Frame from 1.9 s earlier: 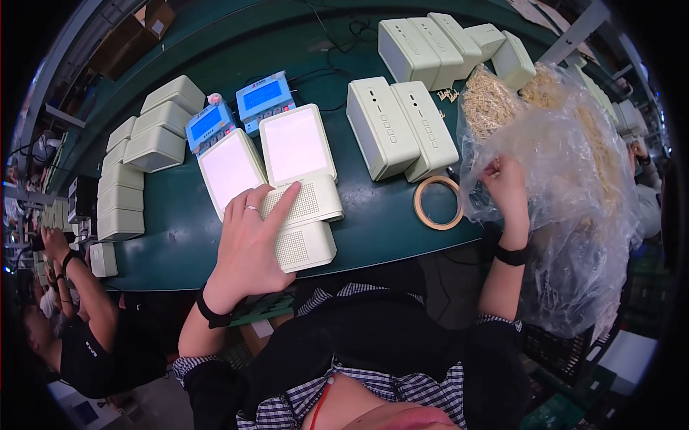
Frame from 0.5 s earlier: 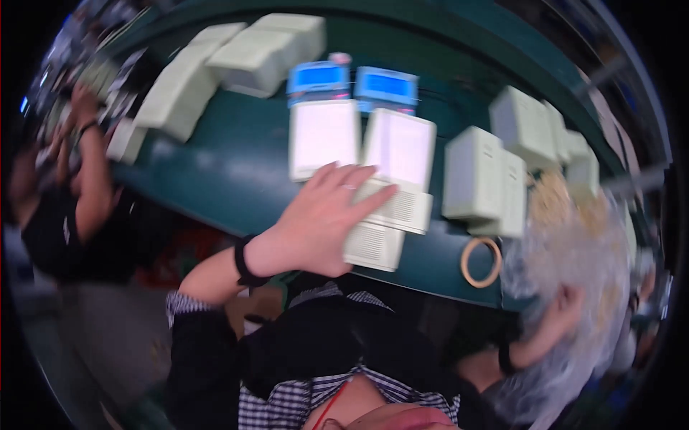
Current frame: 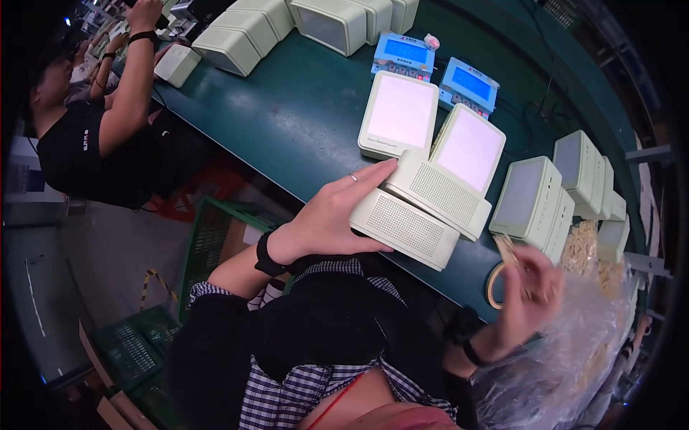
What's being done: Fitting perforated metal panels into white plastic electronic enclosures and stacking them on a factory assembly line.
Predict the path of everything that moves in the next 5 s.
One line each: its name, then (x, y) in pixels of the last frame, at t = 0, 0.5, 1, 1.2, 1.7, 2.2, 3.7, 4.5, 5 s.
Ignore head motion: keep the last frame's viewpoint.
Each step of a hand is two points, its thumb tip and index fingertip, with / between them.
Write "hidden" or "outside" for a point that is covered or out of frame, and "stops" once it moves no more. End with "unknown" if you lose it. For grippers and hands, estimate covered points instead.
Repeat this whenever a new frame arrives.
white speaker enclosure with perforated grille: (439, 193) (431, 191) (431, 191) (431, 191) (431, 191) (431, 191) (431, 191) (445, 199) (455, 228)
white speaker enclosure with perforated grille: (405, 228) (402, 231) (402, 231) (402, 231) (402, 231) (402, 231) (402, 231) (412, 232) (448, 270)
gold script logo badge: (506, 252) (442, 191) (442, 197) (441, 196) (440, 195) (445, 197) (456, 193) (495, 215) (508, 260)
gold script logo badge: hidden (490, 216) (488, 229) (488, 231) (483, 231) (476, 229) (508, 219) (518, 258) (504, 301)
left hand: (386, 250)/(398, 167) (393, 201)/(412, 158) (415, 183)/(426, 176) (413, 187)/(426, 181) (421, 186)/(428, 180) (431, 187)/(432, 176) (410, 146)/(409, 134) (378, 250)/(448, 188) (432, 293)/(458, 215)
right hand: (507, 264)/(526, 273) (455, 201)/(470, 205) (458, 207)/(474, 219) (452, 206)/(475, 222) (455, 204)/(478, 225) (453, 207)/(458, 199) (464, 201)/(493, 219) (488, 227)/(508, 249) (498, 267)/(499, 290)

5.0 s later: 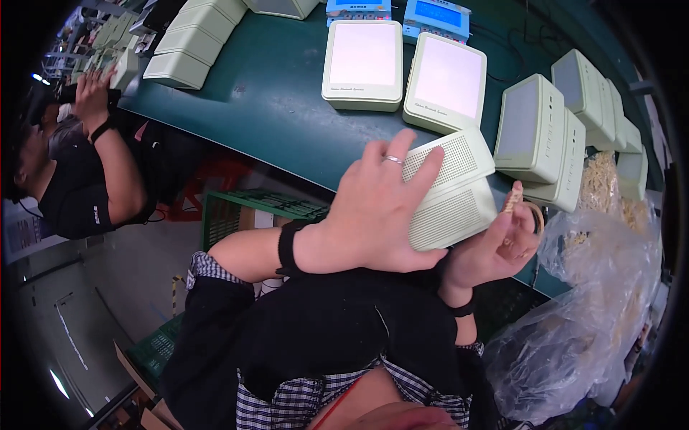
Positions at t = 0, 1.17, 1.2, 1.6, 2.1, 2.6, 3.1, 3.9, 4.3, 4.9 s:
white speaker enclosure with perforated grille: (439, 168) (419, 153) (417, 148) (412, 144) (400, 140) (404, 149) (398, 142) (401, 139) (395, 136) (393, 138)
white speaker enclosure with perforated grille: (441, 218) (400, 201) (396, 197) (379, 201) stops
gold script logo badge: (515, 198) (492, 141) (484, 148) (433, 155) (427, 154) (423, 159) (394, 150) (394, 148) (390, 146) (388, 149)
gold script logo badge: (517, 249) (542, 192) (536, 196) (487, 186) (480, 179) (471, 186) (440, 137) (442, 133) (436, 124) (436, 126)
left hand: (430, 248)/(439, 152) (395, 219)/(422, 149) (396, 217)/(415, 141) (347, 158)/(347, 96) (380, 145)/(394, 95) (393, 148)/(411, 116) (366, 147)/(379, 123) (379, 143)/(387, 121) (382, 143)/(390, 129) (363, 143)/(382, 125)
right hand: (503, 208)/(510, 235) (500, 152)/(523, 177) (495, 163)/(520, 190) (439, 160)/(470, 185) (433, 154)/(464, 177) (425, 161)/(456, 182) (412, 140)/(440, 128) (404, 150)/(433, 141) (397, 141)/(429, 137) (398, 150)/(424, 137)

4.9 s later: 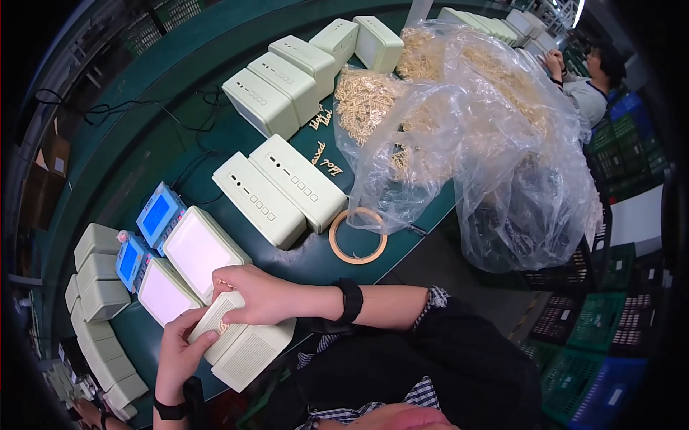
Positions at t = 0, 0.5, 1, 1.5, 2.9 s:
white speaker enclosure with perforated grille: (216, 320) (216, 320) (233, 306) stops
gold script logo badge: (223, 283) (224, 280) (231, 319) (243, 363) (265, 354)
left hand: (215, 336)/(213, 311) (210, 333)/(205, 310) (221, 361)/(208, 358) (230, 364)/(215, 362) (220, 363)/(209, 360)
right hand: (226, 322)/(227, 297) (226, 321)/(223, 296) (238, 370)/(221, 353) (251, 375)/(231, 362) (263, 346)/(256, 343)

